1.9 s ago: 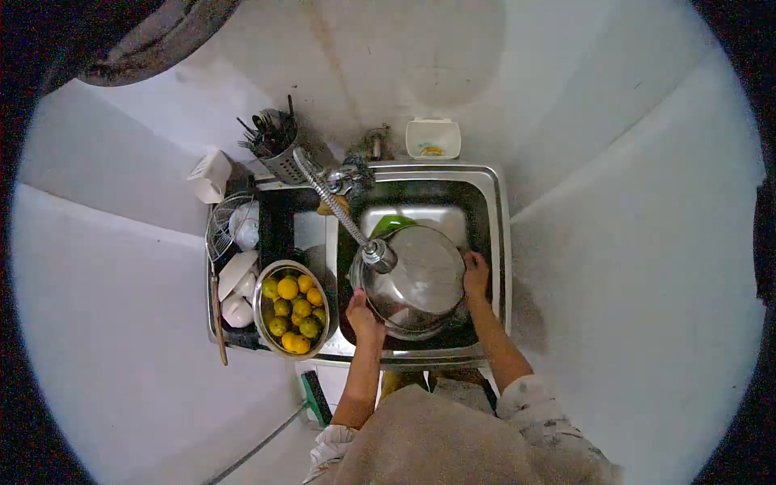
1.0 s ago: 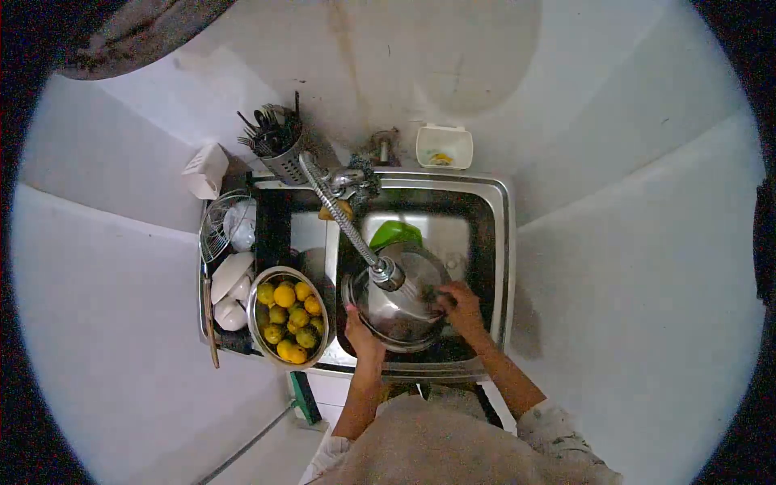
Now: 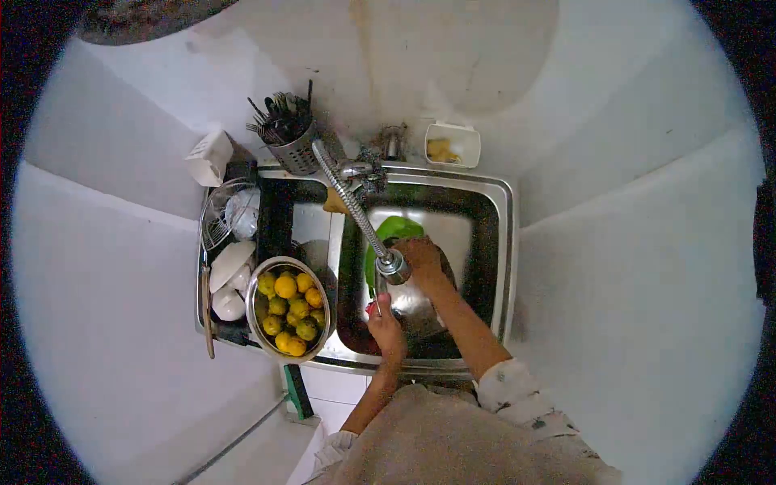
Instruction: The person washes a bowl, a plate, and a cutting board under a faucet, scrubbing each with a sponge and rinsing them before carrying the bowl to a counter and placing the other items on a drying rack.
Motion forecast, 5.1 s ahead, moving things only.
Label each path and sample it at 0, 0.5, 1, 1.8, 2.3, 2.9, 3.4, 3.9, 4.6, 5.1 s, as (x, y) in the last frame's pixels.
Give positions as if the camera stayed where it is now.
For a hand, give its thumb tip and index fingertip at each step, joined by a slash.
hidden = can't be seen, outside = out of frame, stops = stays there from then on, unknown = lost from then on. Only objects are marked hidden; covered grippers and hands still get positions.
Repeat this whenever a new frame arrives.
large stainless steel bowl: (415, 291) (411, 295) (437, 272) (418, 282) (408, 295) (443, 301) (438, 295) (446, 305) (469, 354) (456, 368)
left hand: (383, 292)/(392, 301) (365, 293)/(374, 304) (370, 271)/(379, 264) (386, 307)/(388, 305) (385, 336)/(382, 327) (412, 350)/(414, 346) (411, 343)/(411, 330) (381, 322)/(400, 321) (434, 370)/(442, 352) (412, 373)/(437, 360)
right hand: (394, 262)/(394, 244) (443, 244)/(435, 238) (490, 271)/(480, 265) (416, 324)/(413, 318) (427, 308)/(425, 304) (386, 286)/(385, 281) (395, 307)/(392, 293) (445, 324)/(456, 313) (435, 328)/(457, 300) (421, 336)/(452, 317)

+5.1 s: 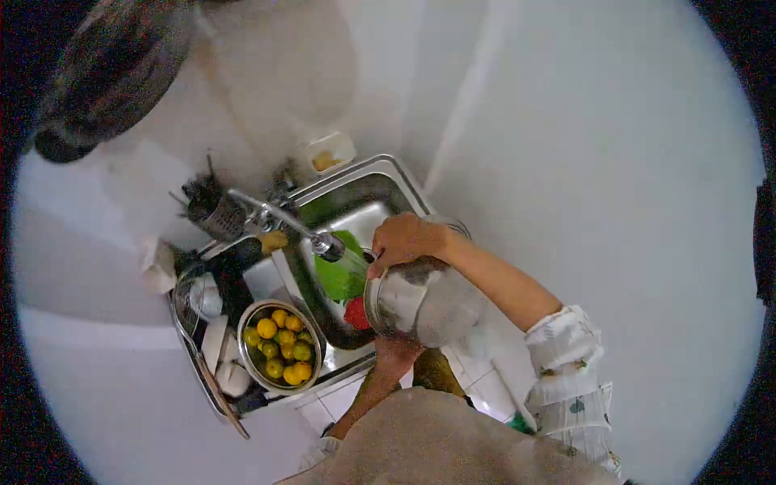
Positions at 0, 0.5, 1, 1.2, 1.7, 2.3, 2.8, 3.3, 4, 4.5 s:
large stainless steel bowl: (424, 291) (515, 364) (513, 332) (492, 262) (402, 270) (562, 431) outside outside outside (678, 453)
left hand: (396, 321)/(412, 303) (435, 378)/(436, 370) (448, 357)/(441, 339) (397, 265)/(385, 232) (336, 223)/(330, 195) (544, 404)/(542, 384) outside outside (649, 484)/(649, 483) (677, 443)/(677, 442)
right hand: (373, 274)/(391, 253) (510, 424)/(527, 405) (529, 370)/(534, 351) (540, 321)/(558, 294) (504, 240)/(519, 204) (540, 463)/(549, 455) outside outside outside (669, 462)/(668, 461)

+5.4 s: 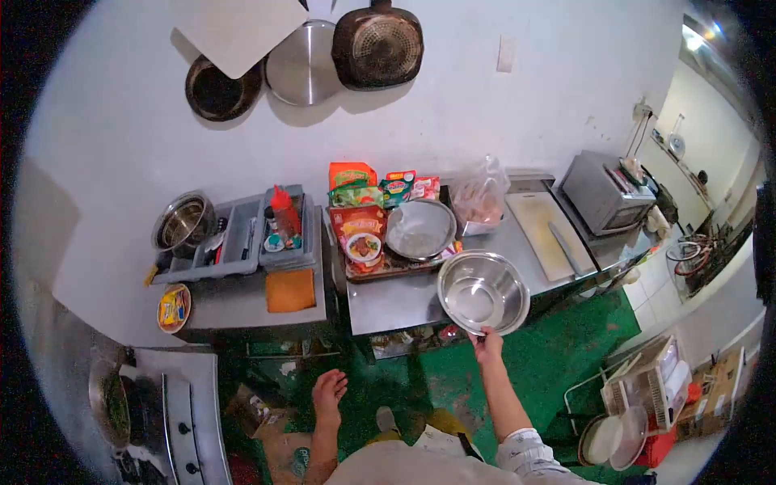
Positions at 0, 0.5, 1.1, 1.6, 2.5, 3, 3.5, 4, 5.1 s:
large stainless steel bowl: (483, 292) (486, 261) (486, 261) hidden hidden hidden hidden hidden hidden
left hand: (331, 372)/(334, 368) (380, 389)/(380, 387) outside unknown
right hand: (483, 324)/(483, 318) (509, 293)/(496, 299) (419, 479)/(407, 474) unknown

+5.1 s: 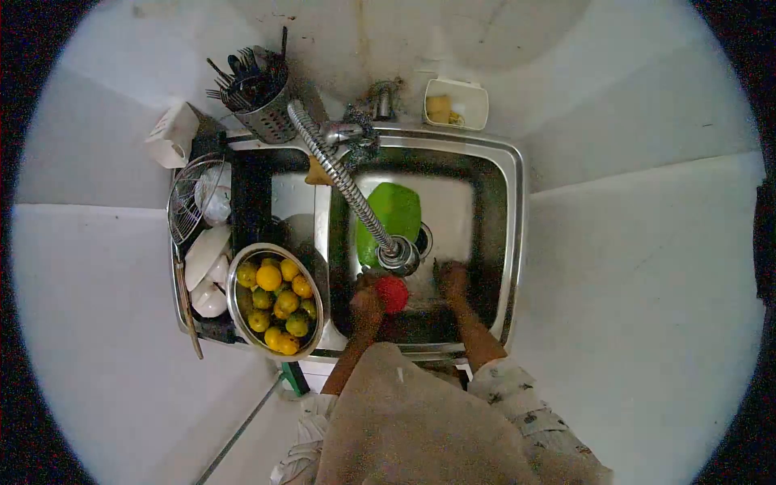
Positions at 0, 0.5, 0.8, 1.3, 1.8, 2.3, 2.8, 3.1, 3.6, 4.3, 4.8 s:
green plastic plate: (388, 222) (388, 222) (404, 215) (407, 299) (380, 320) (391, 307) (395, 303) (409, 311) (419, 330) (393, 302) (387, 301)
yellow and green sponge: (439, 109) (439, 109) (439, 109) (439, 109) (439, 109) (443, 111) (441, 107) (473, 188) (408, 295) (393, 330) (394, 315)
small red plastic cup: (390, 293) (396, 293) (390, 296) (394, 310) (401, 336) stops
left hand: (379, 287)/(373, 283) (378, 290)/(372, 286) (377, 293)/(371, 291) (394, 301)/(395, 293) (378, 328)/(379, 316) (387, 315)/(382, 301) (392, 312)/(384, 297) (398, 314)/(389, 299) (395, 311)/(398, 301) (360, 303)/(366, 293) (362, 298)/(364, 287)
right hand: (440, 266)/(445, 256) (410, 235)/(411, 233) (444, 216)/(437, 214) (455, 281)/(447, 282) (440, 178)/(443, 184) (446, 106)/(452, 105) (442, 103)/(452, 106) (479, 180)/(482, 182) (408, 303)/(406, 295) (404, 325)/(405, 319) (400, 315)/(396, 303)

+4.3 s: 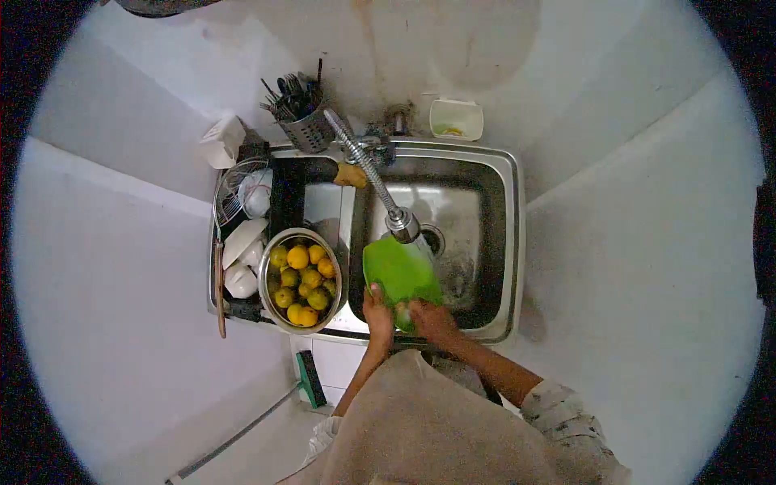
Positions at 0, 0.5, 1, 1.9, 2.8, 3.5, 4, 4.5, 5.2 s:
green plastic plate: (401, 278) (395, 276) (402, 272) (410, 269) (404, 271) (426, 255) (424, 263) (437, 234) (416, 264)
yellow and green sponge: (404, 314) (405, 302) (407, 313) (420, 298) (436, 265) hidden hidden hidden hidden
left hand: (373, 282)/(380, 278) (376, 277)/(378, 272) (377, 275)/(380, 272) (405, 271)/(407, 269) (394, 271)/(394, 268) (409, 261)/(405, 254) (406, 265)/(408, 265) (436, 251)/(435, 242) (387, 265)/(401, 260)
right hand: (412, 306)/(414, 301) (409, 297)/(406, 286) (407, 300)/(408, 296) (418, 306)/(421, 286) (436, 262)/(437, 252) (459, 263)/(466, 248) (439, 232)/(453, 216) (430, 253)/(434, 239) (443, 255)/(453, 238)

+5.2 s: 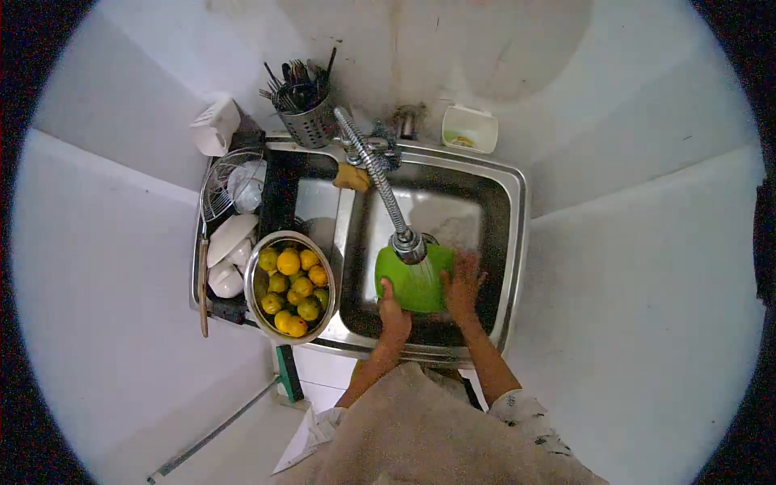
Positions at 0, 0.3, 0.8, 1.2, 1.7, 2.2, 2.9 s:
green plastic plate: (413, 278) (419, 273) (426, 290) (453, 314) (435, 353) (212, 304) (199, 242)
wire skimmer with wooden handle: (206, 228) (206, 228) (206, 228) (206, 228) (206, 228) (211, 230) (185, 243)
small red plastic cup: (388, 299) (388, 299) (393, 294) (356, 322) hidden hidden hidden
left hand: (384, 277)/(398, 271) (400, 277)/(408, 278) (400, 277)/(408, 274) (408, 298)/(401, 290) (385, 327)/(384, 314) (198, 315)/(184, 303) (178, 328)/(169, 320)
right hand: (443, 269)/(454, 253) (439, 257)/(444, 241) (458, 314)/(440, 294) (486, 333)/(472, 315) (469, 372)/(455, 350) (246, 327)/(215, 320) (211, 252)/(196, 248)

